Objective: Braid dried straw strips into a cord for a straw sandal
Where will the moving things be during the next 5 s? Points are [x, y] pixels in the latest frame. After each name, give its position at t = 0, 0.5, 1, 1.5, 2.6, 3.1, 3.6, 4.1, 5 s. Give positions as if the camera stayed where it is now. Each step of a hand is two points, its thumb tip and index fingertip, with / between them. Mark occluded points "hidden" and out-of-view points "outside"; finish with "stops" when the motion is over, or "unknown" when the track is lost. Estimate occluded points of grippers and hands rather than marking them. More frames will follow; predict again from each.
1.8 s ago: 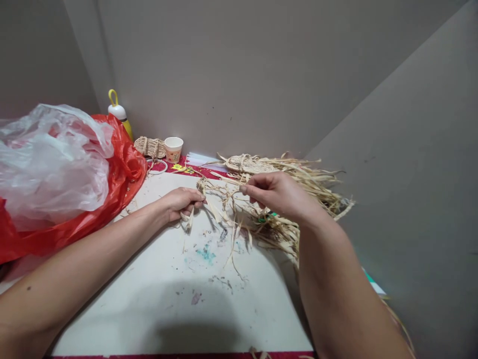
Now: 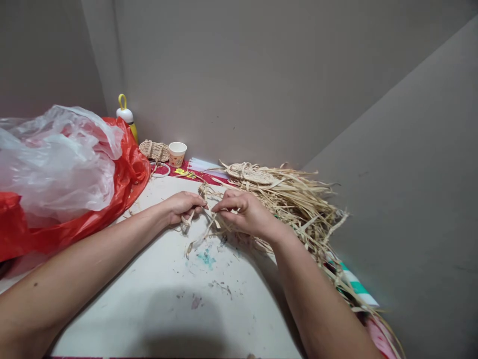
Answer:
dried straw strip: [210, 221] [217, 211] [217, 215] hidden hidden hidden hidden hidden hidden
right hand: [223, 212]/[213, 215] [221, 190]/[214, 202] [213, 200]/[216, 200] [212, 199]/[209, 200] [208, 213]/[204, 213] [207, 199]/[205, 205] [202, 208]/[206, 210] [205, 199]/[212, 212] [200, 205]/[207, 215]

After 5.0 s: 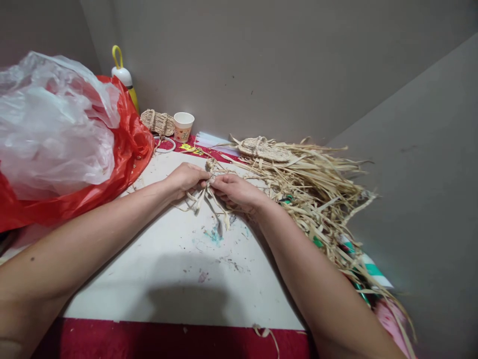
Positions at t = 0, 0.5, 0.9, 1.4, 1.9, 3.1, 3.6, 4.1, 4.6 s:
left hand: [211, 176]/[206, 182] [210, 188]/[211, 193] [214, 188]/[217, 194] [213, 196]/[217, 190] [201, 175]/[202, 177] [217, 183]/[213, 188] [219, 185]/[210, 187] [219, 181]/[212, 180] [210, 186]/[211, 194]
right hand: [206, 181]/[214, 192] [211, 186]/[218, 192] [208, 183]/[216, 189] [207, 184]/[221, 188] [208, 186]/[213, 188] [226, 185]/[227, 196] [211, 200]/[216, 211] [217, 175]/[217, 186] [210, 182]/[219, 192]

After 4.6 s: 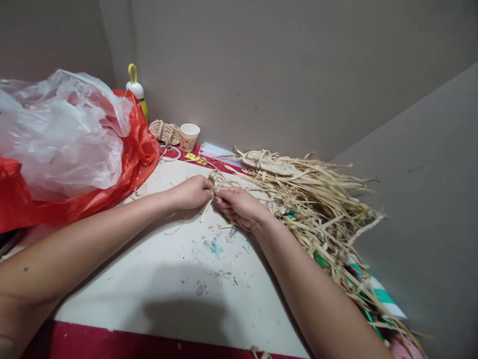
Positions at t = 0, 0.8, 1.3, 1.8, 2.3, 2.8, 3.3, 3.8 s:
right hand: [213, 192]/[221, 202] [212, 196]/[215, 201] [217, 195]/[218, 200] [218, 201]/[221, 211] [208, 213]/[210, 223] [231, 182]/[232, 195] [212, 193]/[219, 210] [212, 195]/[217, 205]

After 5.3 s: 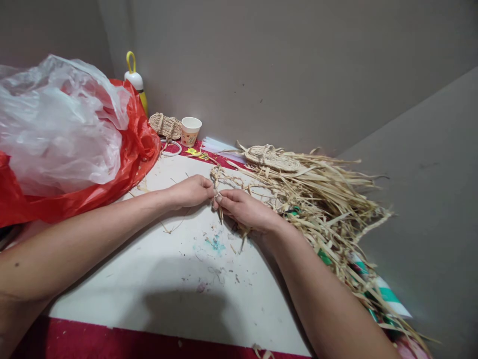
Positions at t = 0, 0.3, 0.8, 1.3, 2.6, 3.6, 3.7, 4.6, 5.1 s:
short straw strip: hidden hidden hidden [281, 204] [283, 167] [227, 206] [226, 206] hidden hidden
right hand: [216, 200]/[216, 210] [228, 199]/[231, 210] [210, 213]/[212, 222] [276, 190]/[275, 196] [282, 177]/[285, 172] [234, 210]/[227, 213] [233, 210]/[226, 213] [212, 198]/[211, 201] [213, 198]/[216, 211]

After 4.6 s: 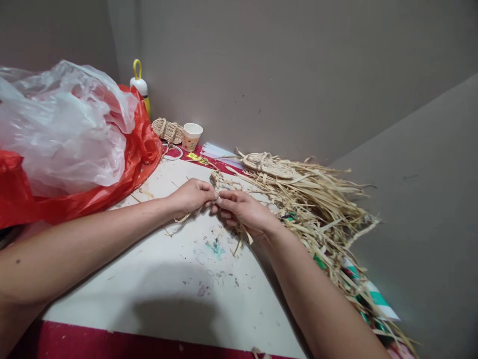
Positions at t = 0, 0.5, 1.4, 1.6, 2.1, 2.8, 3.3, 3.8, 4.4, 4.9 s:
left hand: [220, 197]/[213, 203] [218, 198]/[212, 207] [213, 210]/[208, 217] [213, 220]/[213, 223] [217, 198]/[213, 208] [218, 201]/[215, 212] [216, 200]/[208, 207] [219, 204]/[211, 207] [222, 202]/[217, 207] [215, 207]/[214, 214]
right hand: [214, 202]/[213, 205] [215, 202]/[217, 214] [214, 202]/[227, 210] [215, 201]/[231, 207] [217, 198]/[222, 204] [214, 201]/[217, 211] [220, 203]/[222, 210] [211, 211]/[213, 224] [217, 194]/[219, 208] [213, 200]/[218, 209]

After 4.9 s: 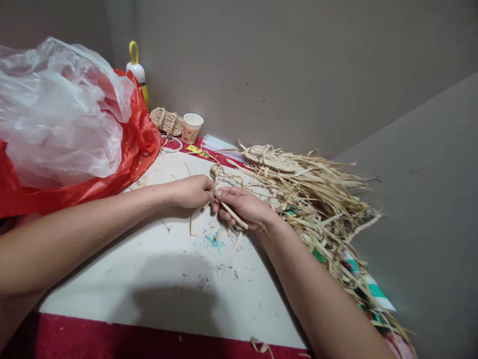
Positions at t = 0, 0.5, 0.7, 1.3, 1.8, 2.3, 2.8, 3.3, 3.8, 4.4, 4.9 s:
left hand: [216, 199]/[214, 207] [211, 197]/[206, 203] [212, 203]/[205, 205] [215, 188]/[213, 194] [216, 197]/[212, 202] [215, 199]/[209, 204] [217, 197]/[211, 199] [223, 196]/[211, 193] [212, 201]/[206, 202] [208, 215]/[209, 221] [214, 216]/[210, 218]
right hand: [213, 193]/[218, 202] [214, 196]/[217, 203] [213, 196]/[225, 203] [214, 195]/[224, 200] [217, 194]/[221, 201] [214, 202]/[223, 209] [214, 210]/[220, 224] [231, 179]/[231, 194] [215, 194]/[226, 204] [212, 200]/[230, 205] [210, 198]/[227, 207]

